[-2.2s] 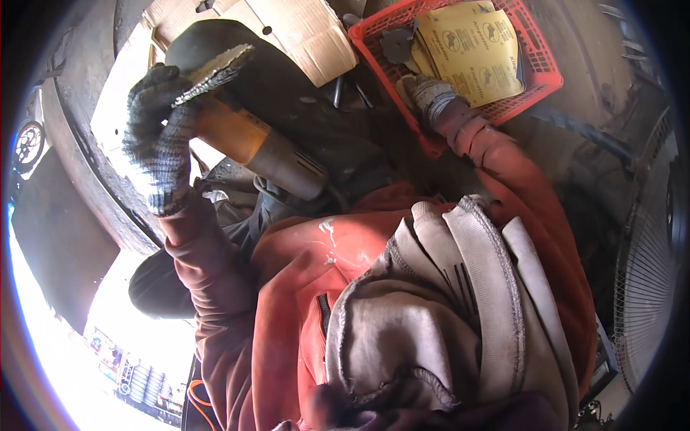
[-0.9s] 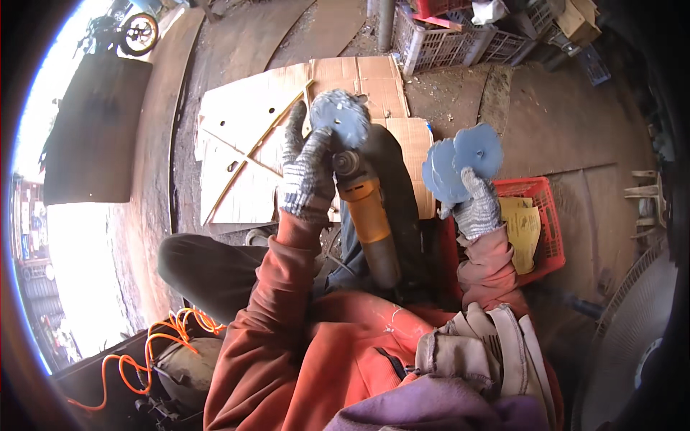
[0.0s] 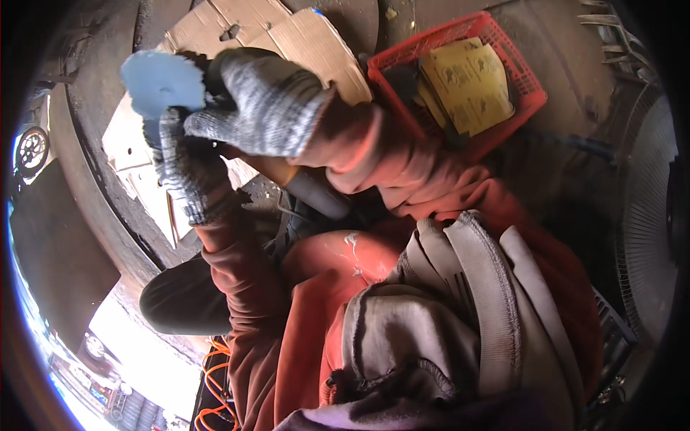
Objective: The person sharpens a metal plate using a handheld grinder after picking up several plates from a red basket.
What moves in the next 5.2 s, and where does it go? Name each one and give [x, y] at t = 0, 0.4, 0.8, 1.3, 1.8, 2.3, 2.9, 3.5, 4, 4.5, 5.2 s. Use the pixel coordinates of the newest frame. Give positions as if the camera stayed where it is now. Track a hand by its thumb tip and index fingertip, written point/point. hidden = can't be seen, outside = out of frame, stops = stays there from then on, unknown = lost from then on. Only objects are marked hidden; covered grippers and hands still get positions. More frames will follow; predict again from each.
frayed gray-blue sanding disc: [196, 65] [197, 82] [193, 79] [191, 83] [195, 83] [197, 78] [192, 80] [191, 80] [191, 90] [185, 97] [184, 89]
stack of large blue sanding discs: [163, 83] [154, 91] [154, 92] [154, 97] [155, 96] [158, 92] [155, 95] [153, 94] [155, 98] [148, 111] [146, 100]
yellow sandpaper sheets: [466, 86] [464, 79] [469, 73] [471, 70] [472, 69] [476, 59] [474, 60] [473, 60] [472, 75] [468, 79] [516, 49]
left hand: [166, 116]/[162, 93] [172, 123]/[174, 111] [161, 123]/[164, 109] [161, 123]/[171, 110] [157, 123]/[163, 108] [157, 127]/[162, 109] [173, 127]/[167, 117] [160, 126]/[161, 113] [162, 122]/[162, 107] [157, 131]/[161, 118] [154, 130]/[159, 116]
right hand: [200, 119]/[221, 83] [429, 88]/[438, 70] [453, 103]/[456, 75] [441, 100]/[445, 82] [443, 94]/[443, 91] [461, 83]/[465, 75] [461, 82]/[464, 75] [463, 83]/[469, 77] [495, 82]/[514, 72] [505, 82]/[508, 76] [559, 50]/[567, 43]

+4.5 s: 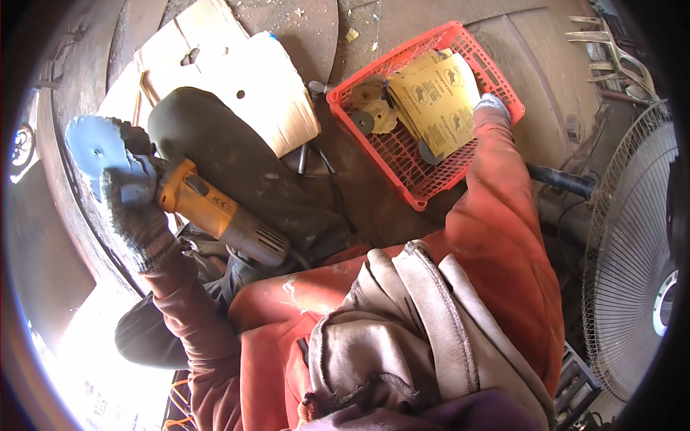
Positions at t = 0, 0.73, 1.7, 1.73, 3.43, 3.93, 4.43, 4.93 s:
frayed gray-blue sanding disc: [135, 138] [132, 126] [119, 136] [117, 139] [129, 128] [154, 101] [149, 107] [161, 91]
stack of large blue sanding discs: [102, 153] [100, 143] [91, 147] [91, 151] [131, 195] [153, 176] [124, 166] [124, 156]
yellow sandpaper sheets: [437, 102] [491, 72] [457, 87] stops
small pink and blue backing disc: [367, 94] [367, 94] [360, 95] [359, 95] [323, 79] [157, 168] [168, 133] hidden
left hand: [110, 175]/[115, 158] [108, 173]/[114, 156] [104, 173]/[111, 158] [104, 177]/[111, 161] [112, 187]/[112, 161] [156, 160]/[150, 140] [116, 186]/[126, 133] [116, 188]/[122, 132]
right hand: [479, 104]/[484, 98] [541, 70]/[550, 62] [348, 91]/[350, 89] [347, 94]/[349, 94] [358, 78]/[358, 83] [175, 145]/[187, 147] [183, 129]/[189, 121] [132, 125]/[149, 111]

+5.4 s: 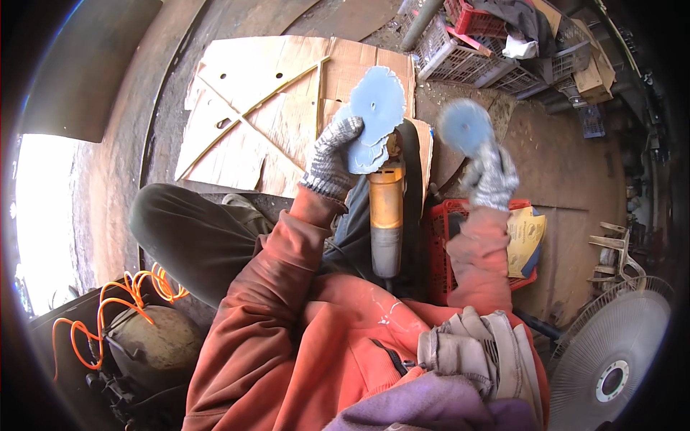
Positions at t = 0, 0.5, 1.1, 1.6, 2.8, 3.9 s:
frayed gray-blue sanding disc: [465, 125] [446, 222] hidden hidden hidden hidden
stack of large blue sanding discs: [372, 116] [384, 127] [402, 129] [389, 136] [399, 122] [442, 114]
small pink and blue backing disc: hidden hidden hidden hidden [378, 154] [385, 135]
left hand: [356, 121]/[374, 102] [377, 130]/[386, 114] [367, 121]/[379, 115] [362, 112]/[386, 109] [368, 125]/[381, 106] [400, 161]/[389, 124]
right hand: [487, 146]/[482, 150] [478, 238]/[483, 235] [433, 119]/[433, 120] [400, 133]/[411, 112] [419, 133]/[422, 145] [459, 133]/[456, 139]

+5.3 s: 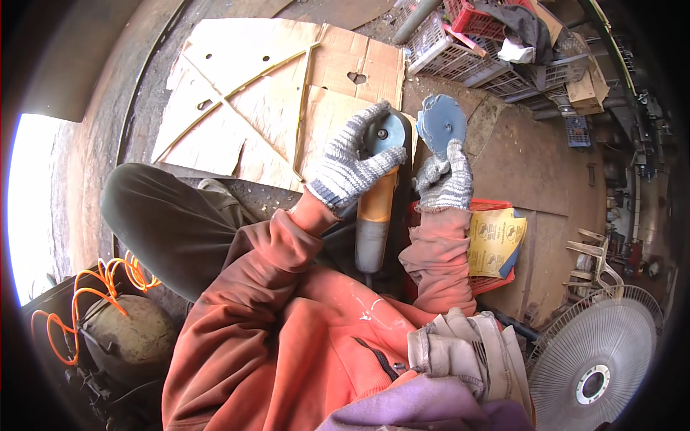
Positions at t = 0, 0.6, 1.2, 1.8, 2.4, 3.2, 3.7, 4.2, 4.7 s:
stack of large blue sanding discs: [442, 125] [426, 109] [379, 131] [376, 130] [371, 129] [383, 135] [381, 132] [387, 132] [394, 133]
left hand: [397, 152]/[384, 110] [388, 153]/[368, 110] [401, 160]/[391, 127] [370, 132]/[372, 115] [361, 129]/[364, 112] [379, 132]/[373, 111] [373, 128]/[369, 112] [380, 129]/[375, 104] [381, 133]/[386, 111]
right hand: [460, 141]/[448, 168] [442, 131]/[439, 141] [396, 138]/[402, 146] [399, 129]/[407, 127] [387, 127]/[399, 127] [400, 136]/[407, 138] [395, 124]/[399, 125] [391, 117]/[396, 118] [390, 121]/[400, 119]

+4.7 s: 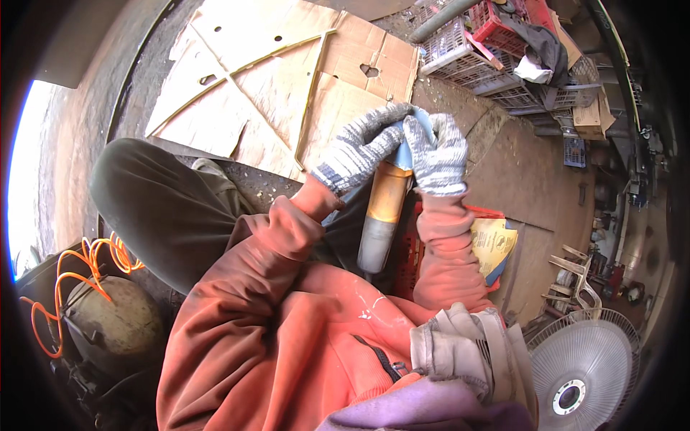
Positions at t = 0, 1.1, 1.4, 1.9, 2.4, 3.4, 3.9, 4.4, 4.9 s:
orange angle grinder: [384, 209] [382, 209] [385, 209] [380, 212] [370, 204] [361, 199] stops
stack of large blue sanding discs: [411, 136] [401, 133] [408, 137] [408, 131] [385, 125] [380, 113] stops
left hand: [401, 135]/[407, 112] [390, 127]/[395, 118] [407, 135]/[408, 122] [395, 128]/[393, 123] [373, 115]/[375, 109] [388, 111]/[383, 93] [390, 116]/[381, 95] [381, 112]/[377, 95] [372, 114]/[375, 103]
right hand: [408, 123]/[418, 122] [408, 123]/[413, 121] [414, 127]/[420, 125] [417, 124]/[417, 123] [493, 168]/[487, 162] [417, 219]/[425, 213] [403, 245]/[408, 238] [420, 218]/[431, 217] [420, 222]/[430, 219]

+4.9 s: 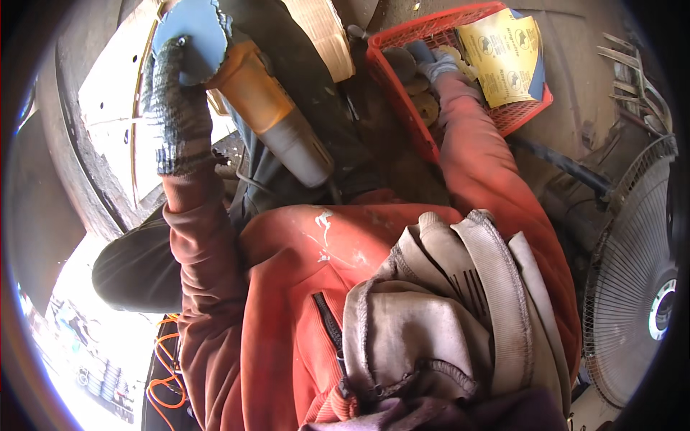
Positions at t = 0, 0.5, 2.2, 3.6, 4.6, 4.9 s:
bunch of blue and yellow sanding discs: [420, 54] [447, 9] [248, 19] hidden hidden hidden
left hand: [179, 55]/[180, 41] [176, 55]/[183, 40] [195, 45]/[199, 24] [189, 50]/[196, 32] [201, 43]/[187, 18] [180, 44]/[180, 21]
right hand: [407, 62]/[420, 51] [452, 5]/[463, 1] [249, 46]/[246, 4] [257, 66]/[277, 66] [421, 93]/[430, 79] [394, 73]/[408, 50]

